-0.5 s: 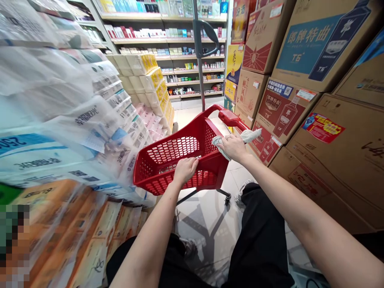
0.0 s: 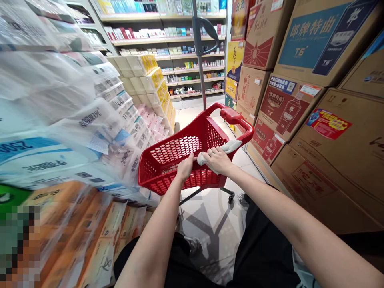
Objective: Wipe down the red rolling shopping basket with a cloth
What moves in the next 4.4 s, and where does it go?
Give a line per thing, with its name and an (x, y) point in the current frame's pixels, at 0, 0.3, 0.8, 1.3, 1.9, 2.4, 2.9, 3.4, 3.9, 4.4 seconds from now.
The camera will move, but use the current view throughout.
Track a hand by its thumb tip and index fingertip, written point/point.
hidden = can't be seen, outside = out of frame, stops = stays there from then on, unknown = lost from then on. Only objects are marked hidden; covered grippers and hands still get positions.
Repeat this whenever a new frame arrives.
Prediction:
pale cleaning cloth: (220, 151) (225, 148) (221, 151) (233, 146) (206, 170) (228, 161) (214, 170) (214, 157) (233, 152) (222, 163)
right hand: (205, 161)/(204, 154) (214, 156)/(215, 153) (206, 158)/(205, 158) (228, 157)/(221, 155) (203, 168)/(202, 166) (227, 159)/(225, 152) (217, 166)/(211, 159) (211, 160)/(207, 151) (238, 152)/(232, 143) (226, 168)/(220, 162)

